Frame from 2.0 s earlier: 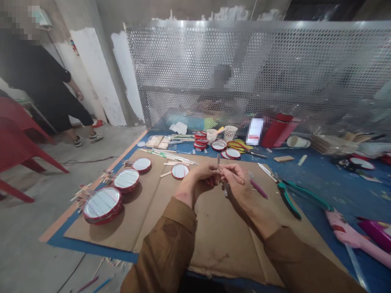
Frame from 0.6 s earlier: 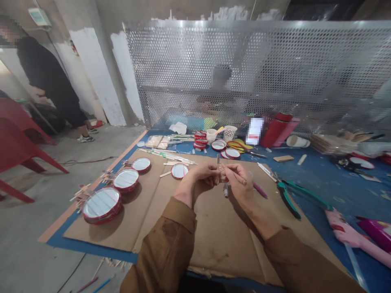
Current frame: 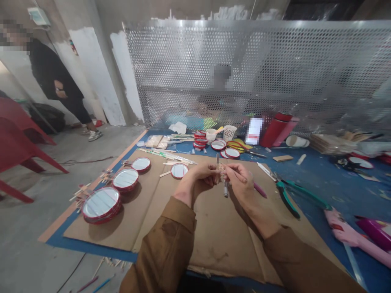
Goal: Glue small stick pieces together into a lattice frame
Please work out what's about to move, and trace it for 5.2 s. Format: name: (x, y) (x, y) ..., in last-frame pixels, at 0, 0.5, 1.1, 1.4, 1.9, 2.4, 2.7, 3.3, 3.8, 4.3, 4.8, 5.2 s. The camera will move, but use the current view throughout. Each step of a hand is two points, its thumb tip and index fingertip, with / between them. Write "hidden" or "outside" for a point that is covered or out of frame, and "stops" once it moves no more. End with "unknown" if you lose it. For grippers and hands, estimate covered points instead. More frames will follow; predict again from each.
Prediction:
pink pen-shaped tool: (260, 190) (260, 190) (260, 190) (260, 190) (260, 190) (260, 190) (260, 190) (260, 190) (256, 183) (258, 170) (222, 180) (241, 172)
left hand: (226, 173)/(220, 178) (226, 172)/(219, 179) (227, 173)/(218, 181) (221, 172)/(217, 180) (218, 172)/(218, 179) (216, 173)/(217, 179) (217, 173)/(217, 178) (220, 172)/(218, 179) stops
right hand: (225, 166)/(225, 168) (230, 164)/(230, 166) (230, 166)/(226, 171) (233, 168)/(237, 171) (228, 168)/(231, 166) (224, 138)/(230, 140) (212, 118)/(213, 112) (297, 159)/(299, 161) (251, 173)/(251, 178) (248, 167)/(248, 163) (220, 174)/(215, 168) (235, 168)/(229, 165)

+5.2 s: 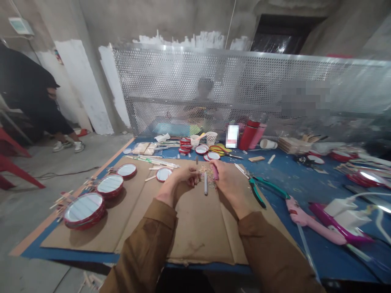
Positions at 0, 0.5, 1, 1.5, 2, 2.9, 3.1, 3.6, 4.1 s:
pink pen-shaped tool: (214, 171) (224, 178) stops
white glue pen with red end: (242, 171) (242, 171) (230, 169) (227, 164) (220, 167) (203, 171) (202, 171) (205, 170) hidden
right hand: (213, 169)/(208, 167) (242, 166)/(239, 165) (237, 167)/(235, 168) (230, 164)/(230, 163) (219, 158)/(221, 156) (200, 167)/(201, 168) stops

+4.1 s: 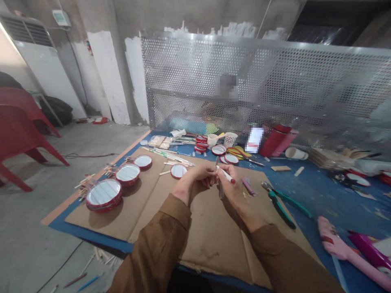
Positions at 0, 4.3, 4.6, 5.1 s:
white glue pen with red end: hidden (220, 150) (239, 150) (232, 178)

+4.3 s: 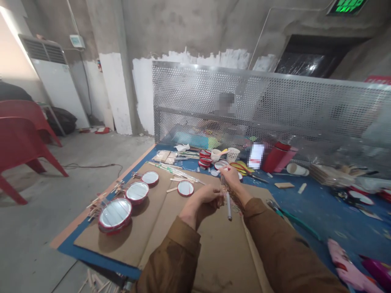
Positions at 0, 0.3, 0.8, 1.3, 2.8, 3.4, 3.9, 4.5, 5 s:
white glue pen with red end: (224, 167) (244, 168) (239, 197) hidden (236, 197) stops
right hand: (221, 166)/(223, 169) (237, 164)/(238, 167) (230, 190)/(229, 193) unknown

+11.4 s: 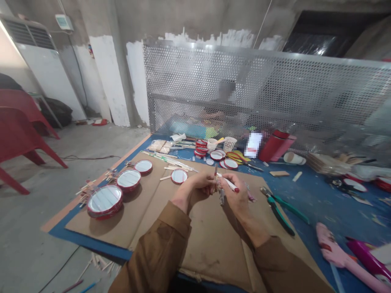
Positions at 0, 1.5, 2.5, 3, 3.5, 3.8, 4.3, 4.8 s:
white glue pen with red end: (229, 182) (228, 184) (227, 183) (233, 182) (249, 178) (259, 176) (254, 175) (229, 182)
left hand: (224, 184)/(215, 190) (222, 183)/(216, 189) (224, 184)/(215, 189) (225, 183)/(215, 190) (220, 184)/(213, 189) (216, 184)/(211, 189) (214, 185)/(211, 189) (217, 186)/(212, 190)

